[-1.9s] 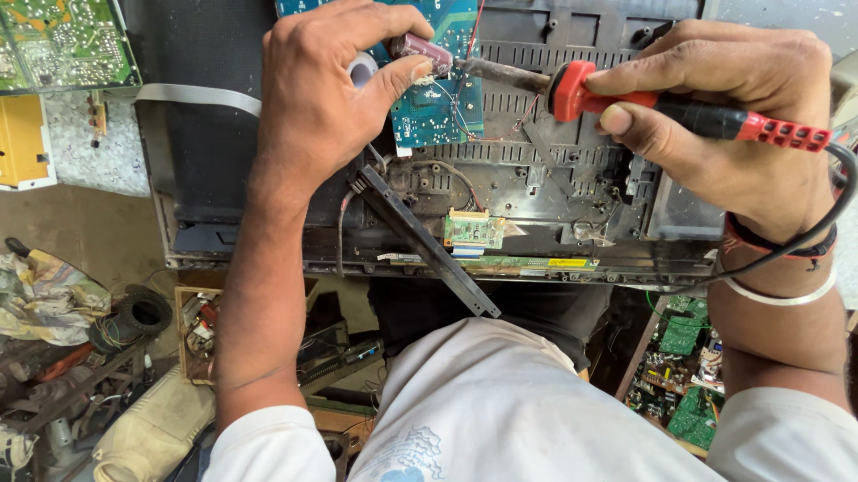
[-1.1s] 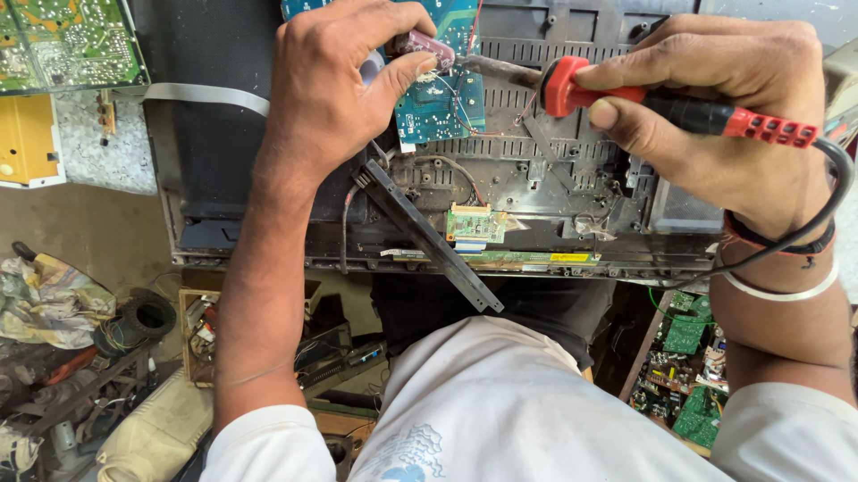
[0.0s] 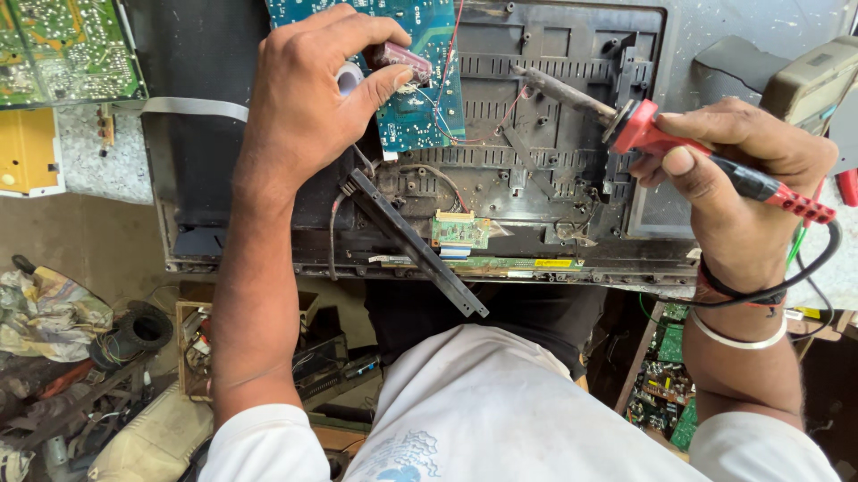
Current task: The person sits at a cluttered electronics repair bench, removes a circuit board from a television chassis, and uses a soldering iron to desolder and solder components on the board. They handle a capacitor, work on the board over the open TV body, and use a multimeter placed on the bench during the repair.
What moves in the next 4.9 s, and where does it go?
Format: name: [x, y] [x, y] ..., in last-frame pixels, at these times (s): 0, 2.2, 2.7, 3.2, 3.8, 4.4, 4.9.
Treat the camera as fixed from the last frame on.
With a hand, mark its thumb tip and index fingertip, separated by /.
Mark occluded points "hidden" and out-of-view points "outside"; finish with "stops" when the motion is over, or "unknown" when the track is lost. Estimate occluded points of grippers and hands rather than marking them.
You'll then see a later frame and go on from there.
blue circuit board: [389, 33] [389, 33] [452, 61] [537, 97] [519, 236] [517, 227] [517, 227]
maroon cylindrical capacitor: [405, 62] [403, 81] [466, 110] [531, 139] hidden hidden hidden
small solder wire spool: [347, 80] [121, 151] stops
left hand: [407, 79]/[394, 44] [237, 109]/[200, 66] unknown

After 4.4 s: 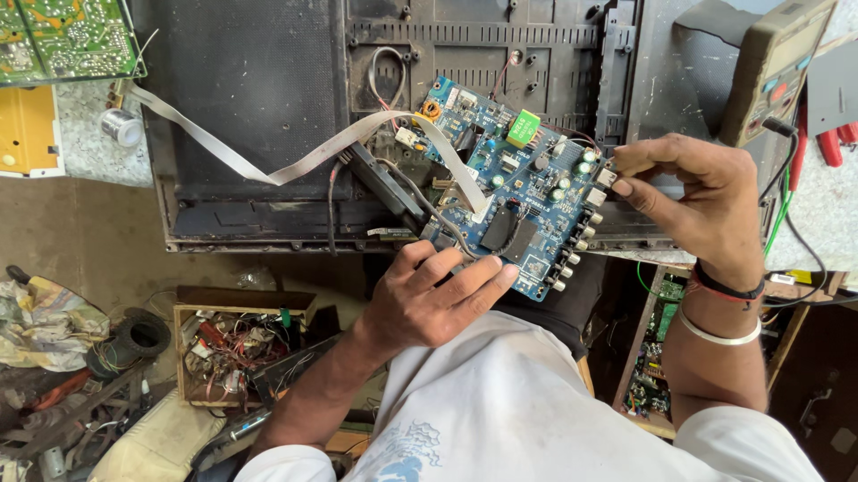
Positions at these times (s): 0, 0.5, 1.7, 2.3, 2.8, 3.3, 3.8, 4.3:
blue circuit board: [516, 185] [516, 185] [378, 89] [364, 98] [387, 87] [565, 103] [544, 121] [548, 129]
left hand: [492, 285]/[510, 268] [491, 285]/[512, 268] [333, 196]/[286, 162] [320, 199]/[272, 169] [357, 194]/[315, 165] [547, 213]/[587, 186] [548, 216]/[573, 184] [564, 244]/[575, 221]
right hand: [617, 186]/[623, 159] [620, 185]/[625, 161] [412, 144]/[447, 81] [410, 148]/[444, 85] [424, 137]/[448, 72] [724, 79]/[687, 28] [654, 112]/[657, 61] [653, 148]/[670, 105]

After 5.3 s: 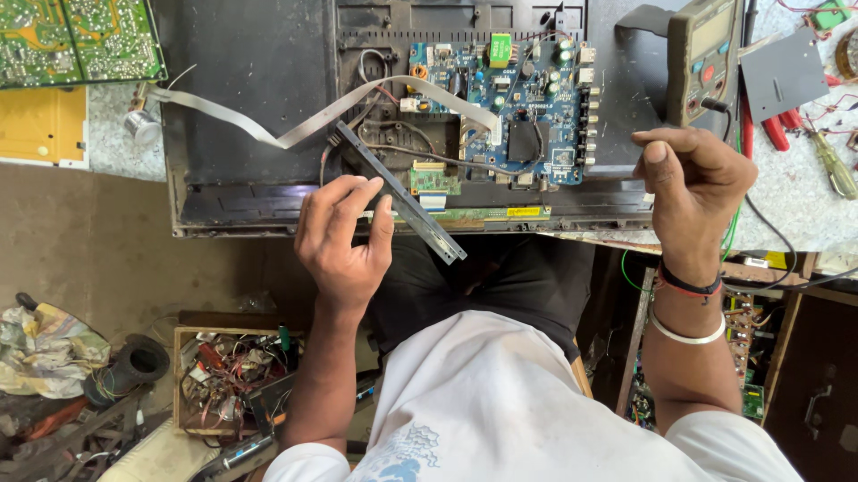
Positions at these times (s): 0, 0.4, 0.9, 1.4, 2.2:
white ribbon cable: [311, 126] [311, 126] [329, 117] [332, 117] hidden
thin black cable: [322, 171] [322, 171] [322, 171] [322, 171] [318, 208]
left hand: [389, 196]/[376, 181] [345, 142]/[326, 99] [350, 119]/[342, 85] [307, 117]/[298, 105] [358, 257]/[379, 282]
right hand: [651, 138]/[640, 146] [644, 184]/[639, 186] [595, 184]/[605, 156] [597, 162]/[605, 148] [456, 348]/[441, 325]

